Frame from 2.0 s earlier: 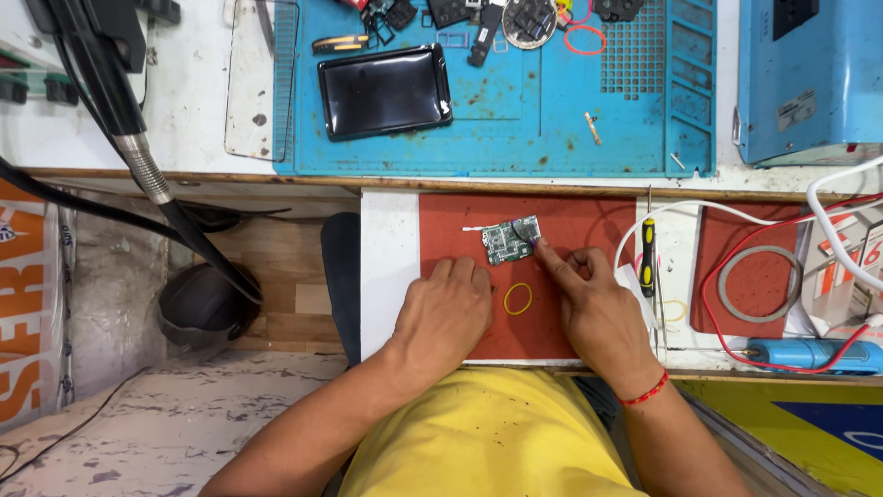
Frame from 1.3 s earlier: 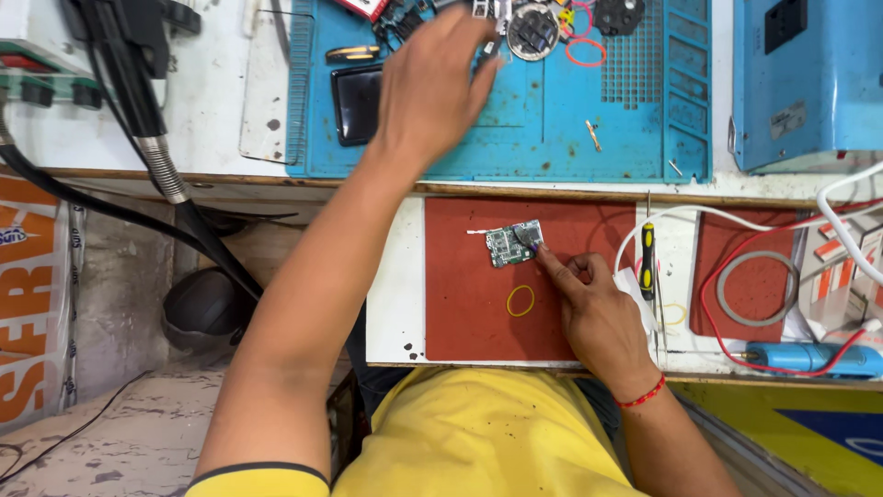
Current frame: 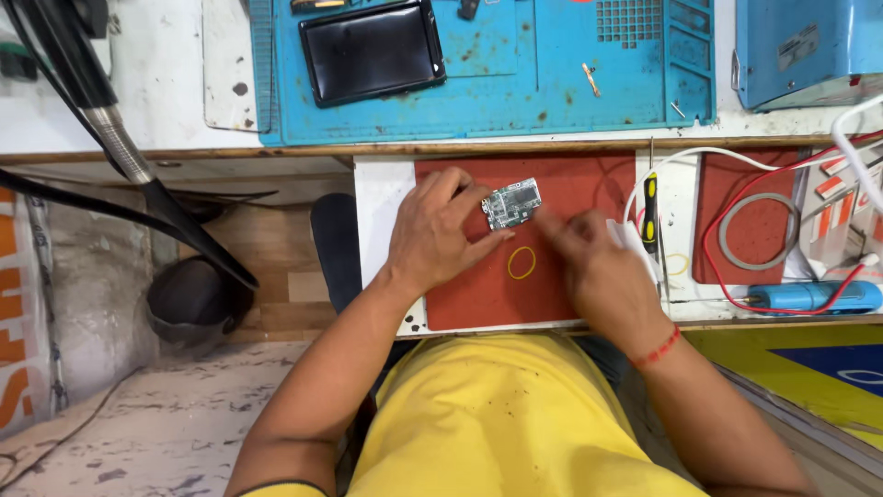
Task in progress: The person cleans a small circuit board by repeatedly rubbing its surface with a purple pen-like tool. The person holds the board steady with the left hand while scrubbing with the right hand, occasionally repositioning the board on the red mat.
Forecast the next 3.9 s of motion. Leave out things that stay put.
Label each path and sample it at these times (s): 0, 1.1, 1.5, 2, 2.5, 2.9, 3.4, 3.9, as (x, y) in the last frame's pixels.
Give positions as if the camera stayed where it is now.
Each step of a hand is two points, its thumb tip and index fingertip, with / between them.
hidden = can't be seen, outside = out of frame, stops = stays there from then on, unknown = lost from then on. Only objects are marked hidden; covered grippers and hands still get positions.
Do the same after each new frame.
purple pen-like cleaning brush: (533, 211) (510, 207) (515, 227) (539, 214) (527, 211) (512, 227) (544, 210) (548, 216)
left hand: (502, 238)/(485, 196) (507, 238)/(484, 174) (504, 239)/(491, 191) stops
right hand: (576, 258)/(541, 215) (553, 252)/(520, 208) (567, 278)/(527, 235) (577, 258)/(548, 206) (567, 253)/(536, 209) (563, 273)/(524, 230) (583, 253)/(552, 203) (591, 269)/(557, 216)

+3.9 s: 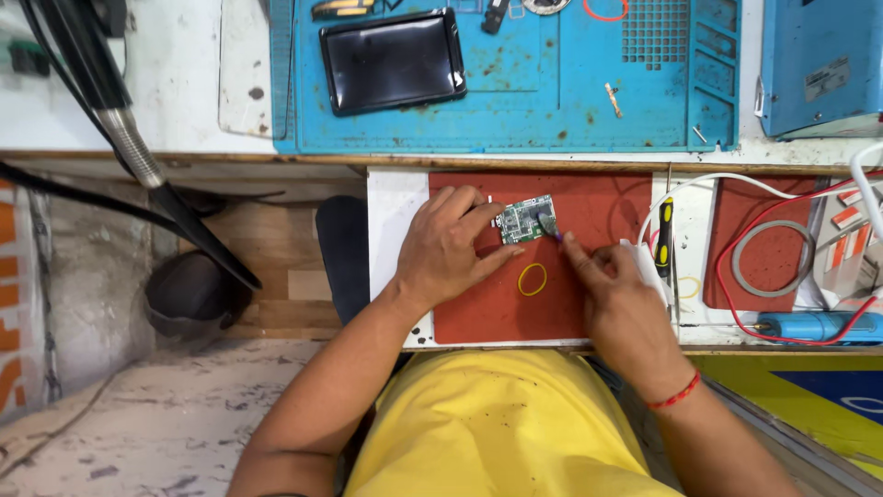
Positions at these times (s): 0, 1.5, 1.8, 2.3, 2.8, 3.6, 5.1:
purple pen-like cleaning brush: (556, 232) (535, 225) (508, 240) (551, 233) (555, 206) (521, 237) (540, 212)
right hand: (597, 287)/(565, 233) (574, 272)/(540, 227) (558, 282)/(522, 243) (590, 273)/(560, 227) (588, 257)/(567, 209) (568, 281)/(531, 242) (578, 266)/(547, 219)

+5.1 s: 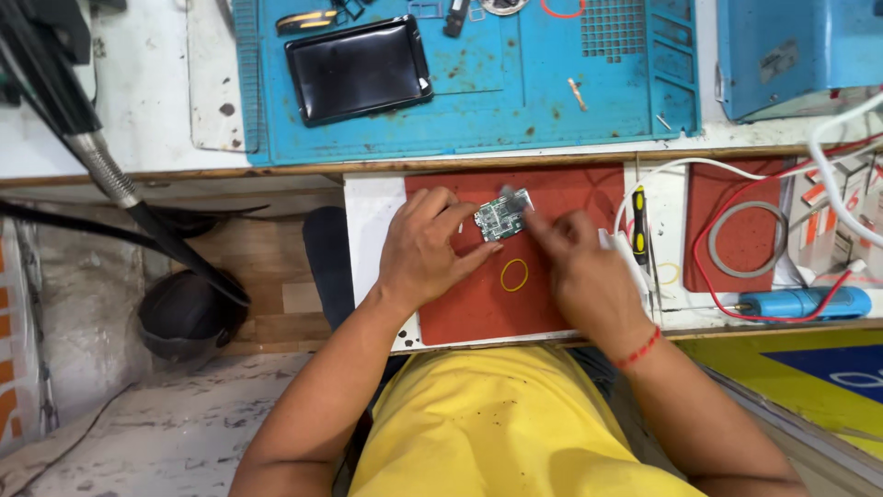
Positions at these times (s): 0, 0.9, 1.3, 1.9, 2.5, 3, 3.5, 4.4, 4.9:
purple pen-like cleaning brush: (520, 206) (510, 222) (522, 201) (503, 238) (510, 225) (515, 211) (512, 227) (517, 220) (500, 232)
right hand: (561, 256)/(528, 212) (553, 266)/(517, 227) (553, 261)/(527, 216) (546, 285)/(510, 243) (555, 268)/(517, 231) (550, 267)/(513, 228) (559, 277)/(522, 232) (562, 266)/(524, 226) (553, 278)/(509, 237)

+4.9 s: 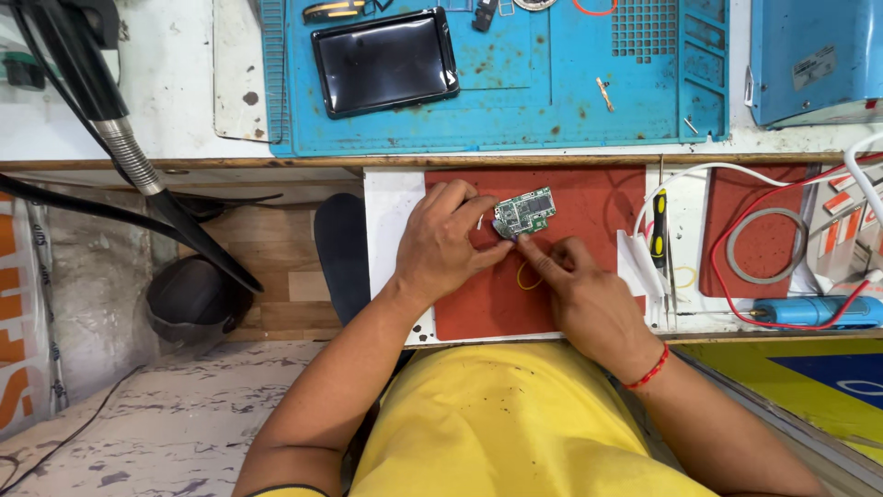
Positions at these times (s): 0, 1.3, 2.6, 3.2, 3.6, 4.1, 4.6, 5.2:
purple pen-like cleaning brush: (513, 235) (545, 218) (517, 225) (526, 221) (534, 194) (528, 227) (541, 214) (544, 200)
right hand: (565, 283)/(522, 240) (583, 268)/(554, 220) (564, 267)/(524, 232) (568, 262)/(531, 221) (573, 243)/(545, 196) (575, 274)/(537, 231) (580, 278)/(551, 221) (578, 245)/(553, 203)

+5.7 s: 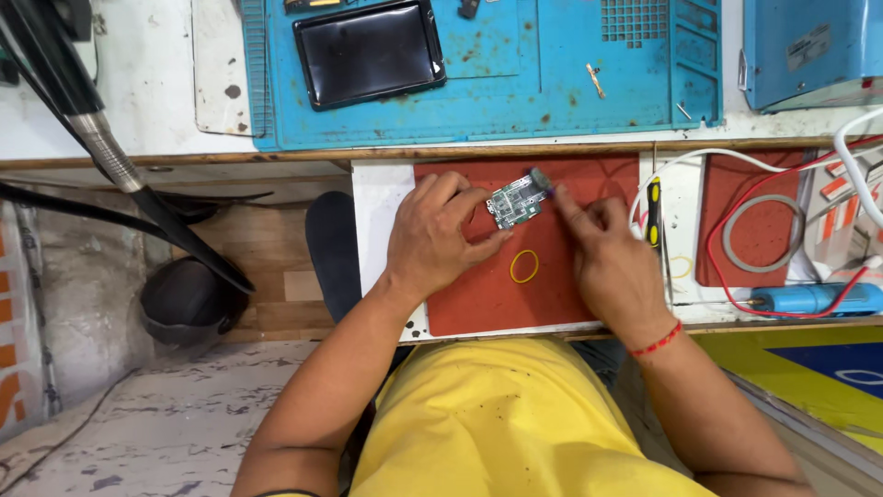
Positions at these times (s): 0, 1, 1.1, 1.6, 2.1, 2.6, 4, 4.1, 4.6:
purple pen-like cleaning brush: (549, 191) (522, 216) (524, 209) (541, 185) (506, 195) (552, 194) (528, 216) (553, 196) (559, 193)
left hand: (502, 236)/(486, 197) (504, 234)/(488, 195) (504, 234)/(486, 193) (504, 237)/(486, 198) (504, 236)/(486, 183) (502, 236)/(488, 193) (516, 231)/(504, 184) (518, 231)/(500, 194) (522, 235)/(501, 193)
right hand: (582, 237)/(559, 190) (567, 260)/(530, 217) (570, 251)/(536, 212) (576, 233)/(551, 184) (553, 241)/(518, 196) (582, 242)/(562, 195) (563, 269)/(531, 222) (585, 249)/(563, 198) (582, 236)/(567, 195)

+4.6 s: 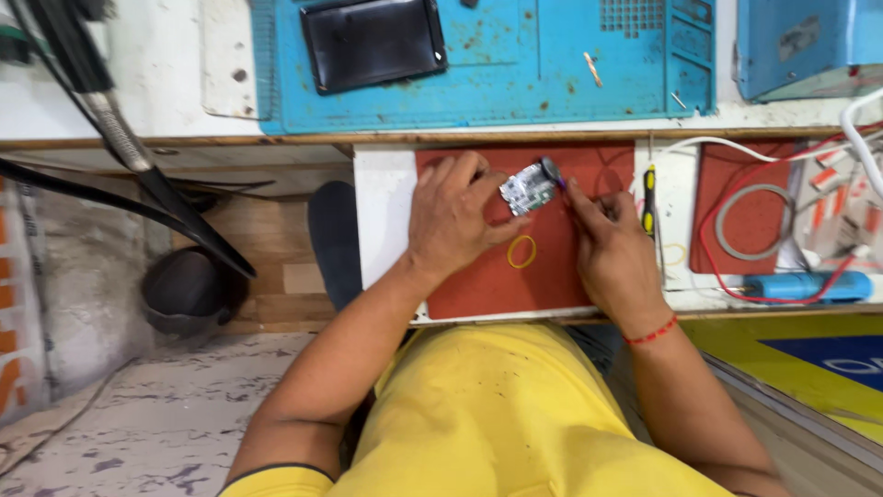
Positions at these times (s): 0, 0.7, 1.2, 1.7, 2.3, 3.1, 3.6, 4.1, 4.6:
purple pen-like cleaning brush: (560, 181) (514, 213) (530, 201) (549, 194) (539, 207) (547, 183) (546, 184) (510, 187) (538, 183)
left hand: (524, 222)/(505, 179) (505, 222)/(493, 184) (503, 220)/(487, 184) (505, 226)/(489, 188) (512, 222)/(493, 184) (512, 226)/(489, 186) (507, 229)/(489, 190) (506, 227)/(487, 171) (506, 228)/(492, 185)
right hand: (582, 224)/(568, 182) (554, 256)/(526, 219) (574, 250)/(541, 204) (583, 232)/(560, 189) (584, 257)/(549, 212) (583, 223)/(558, 183) (580, 228)/(553, 183) (556, 238)/(522, 188) (573, 234)/(546, 189)

